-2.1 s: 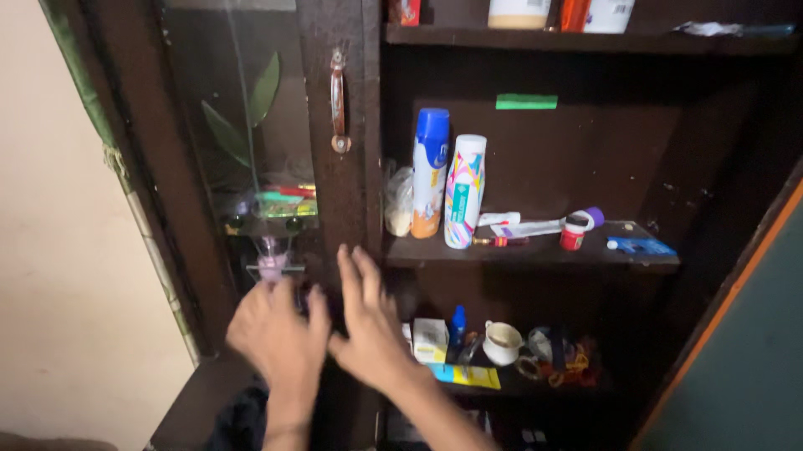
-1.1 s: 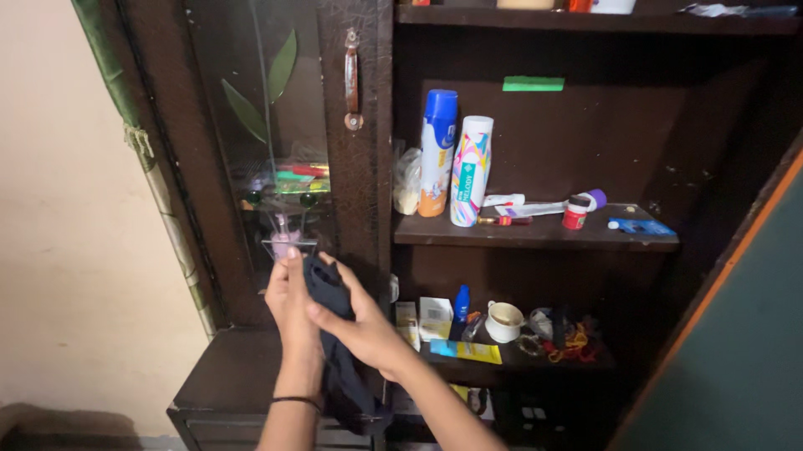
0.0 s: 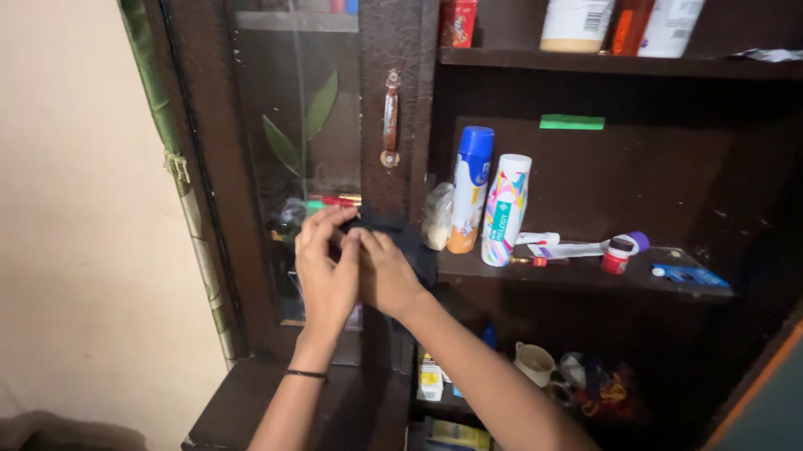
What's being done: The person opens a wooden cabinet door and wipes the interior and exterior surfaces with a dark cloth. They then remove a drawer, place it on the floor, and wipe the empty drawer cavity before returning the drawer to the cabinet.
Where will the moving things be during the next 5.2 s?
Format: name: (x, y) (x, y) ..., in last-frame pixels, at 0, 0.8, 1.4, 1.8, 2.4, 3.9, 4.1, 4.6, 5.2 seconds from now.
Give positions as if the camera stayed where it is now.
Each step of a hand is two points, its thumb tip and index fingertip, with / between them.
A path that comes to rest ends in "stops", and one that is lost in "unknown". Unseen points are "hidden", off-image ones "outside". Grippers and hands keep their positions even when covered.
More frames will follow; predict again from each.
dark cloth: (391, 257) (294, 155) outside outside (295, 4) (312, 296) (320, 297) (411, 264) (415, 107)
left hand: (351, 234)/(350, 213) (330, 192)/(261, 147) (345, 18)/outside outside (313, 46)/outside (343, 313)/(297, 284) (354, 309)/(309, 282) (441, 289)/(405, 239) (443, 145)/(403, 71)
right hand: (349, 274)/(338, 253) (274, 196)/(234, 166) (263, 9)/outside outside (251, 43)/outside (319, 330)/(284, 305) (323, 326)/(288, 303) (382, 274)/(358, 234) (376, 121)/(359, 69)

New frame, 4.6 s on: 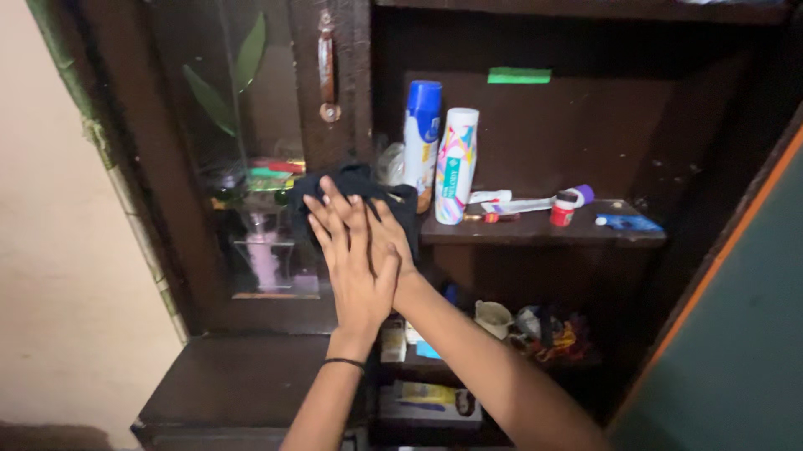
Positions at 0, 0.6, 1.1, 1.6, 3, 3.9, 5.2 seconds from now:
dark cloth: (358, 219) (349, 55) outside outside (321, 58) (317, 60) (189, 217)
wooden cabinet door with glass panel: (236, 75) (236, 75) (236, 75) (236, 75) (236, 75) (222, 69) (28, 84)
left hand: (394, 247)/(353, 197) (384, 93)/(334, 9) outside outside (340, 64)/(298, 58) (332, 70)/(293, 54) outside
right hand: (335, 237)/(306, 196) (316, 73)/(292, 13) outside outside (349, 62)/(353, 73) (340, 77)/(354, 81) (152, 203)/(204, 153)

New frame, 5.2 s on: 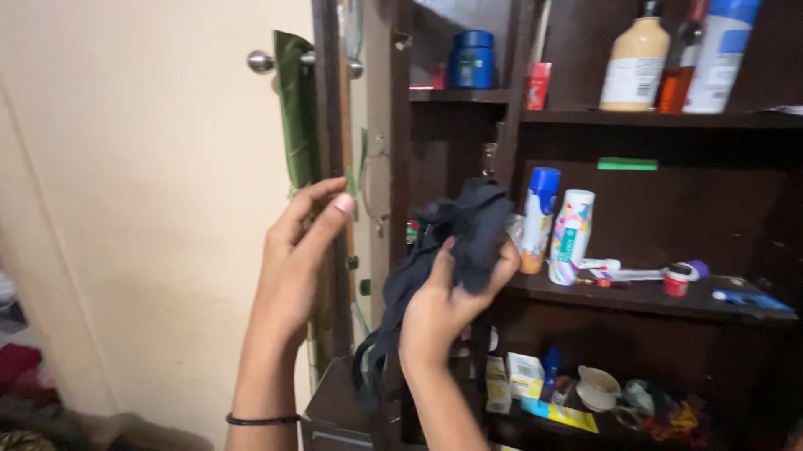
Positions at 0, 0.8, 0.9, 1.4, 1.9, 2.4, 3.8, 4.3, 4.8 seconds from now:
dark cloth: (452, 251) (296, 288) (294, 285) (243, 210) (233, 227) (180, 122) (225, 88) (296, 75) (299, 184)
wooden cabinet door with glass panel: (354, 175) (269, 158) (266, 157) (238, 156) stops
left hand: (347, 204)/(348, 187) (248, 234)/(243, 240) (239, 234)/(234, 240) (179, 226)/(187, 235) (155, 221)/(169, 217) (143, 208)/(174, 214) (145, 209)/(174, 225) stops
right hand: (432, 242)/(467, 216) (288, 295)/(288, 274) (280, 299)/(286, 277) (200, 229)/(228, 180) (177, 253)/(182, 200) (120, 145)/(88, 100) (151, 113)/(123, 58) (236, 89)/(235, 34) (242, 202)/(245, 157)

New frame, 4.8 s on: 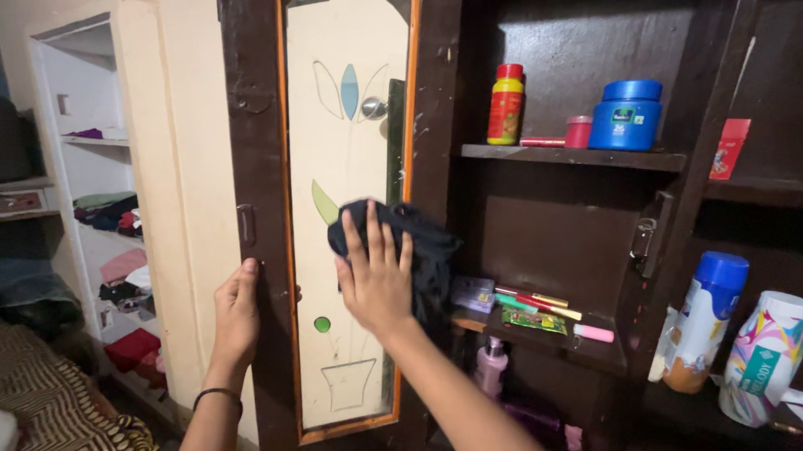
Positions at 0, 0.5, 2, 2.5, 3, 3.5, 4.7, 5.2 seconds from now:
dark cloth: (399, 251) (332, 325) (424, 320) (425, 372) (426, 270) (427, 341) (364, 420) (319, 344)
left hand: (250, 264)/(270, 277) (247, 267)/(264, 289) (246, 269)/(265, 287) (245, 279)/(263, 301) (247, 281)/(267, 301) (248, 283)/(267, 300) (246, 280)/(261, 303) (247, 282)/(267, 300)
right hand: (338, 264)/(348, 218) (282, 358)/(270, 313) (379, 323)/(398, 281) (395, 392)/(399, 349) (407, 286)/(413, 237) (401, 362)/(404, 314) outside/(338, 403) (311, 366)/(296, 315)

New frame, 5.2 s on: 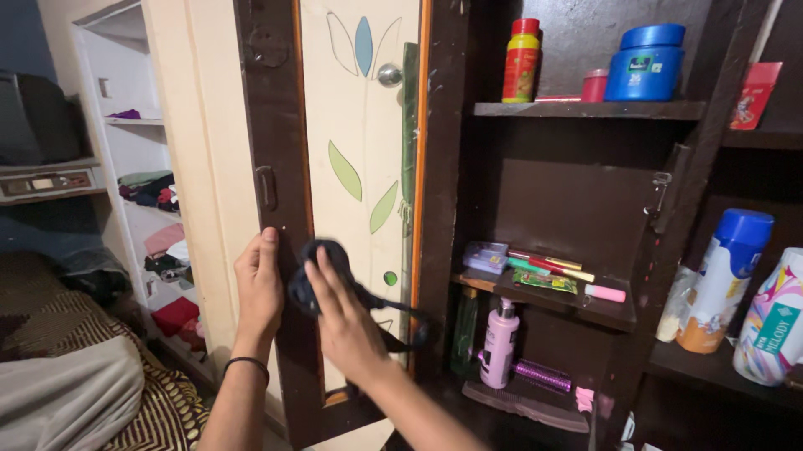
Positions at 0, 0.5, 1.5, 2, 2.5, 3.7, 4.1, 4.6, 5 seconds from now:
dark cloth: (333, 288) (335, 232) (394, 312) (377, 367) (398, 403) (469, 419) (510, 431) (548, 412) (547, 408)
left hand: (267, 231)/(286, 250) (267, 233)/(284, 252) (267, 232)/(282, 253) (295, 335)/(295, 330) (302, 367)/(294, 366) (358, 417)/(300, 411) (484, 439)/(479, 416) (522, 432)/(512, 407) (515, 420)/(510, 400)
right hand: (325, 309)/(311, 259) (323, 258)/(304, 209) (388, 338)/(371, 296) (373, 395)/(355, 345) (375, 419)/(363, 382) (436, 431)/(435, 409) (488, 430)/(489, 428) (523, 411)/(521, 408) (523, 403)/(521, 401)

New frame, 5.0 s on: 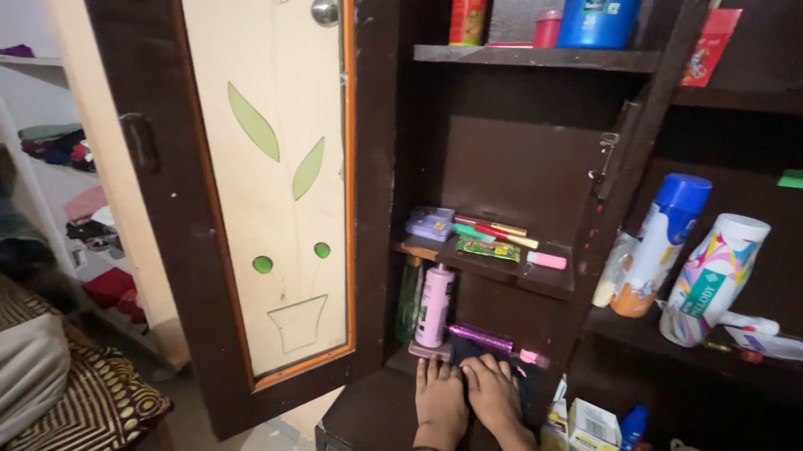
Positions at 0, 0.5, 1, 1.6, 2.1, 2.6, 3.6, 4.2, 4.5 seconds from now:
dark cloth: (487, 376) (486, 390) (492, 412) (507, 436) (507, 436) (507, 436) hidden hidden hidden
left hand: (458, 387)/(454, 366) (452, 394)/(449, 378) (457, 417)/(449, 399) (506, 397)/(502, 369) (654, 422)/(659, 388) outside outside outside outside
right hand: (466, 370)/(464, 367) (458, 385)/(459, 378) (463, 410)/(463, 400) (512, 391)/(508, 375) (667, 420)/(663, 392) outside outside outside outside

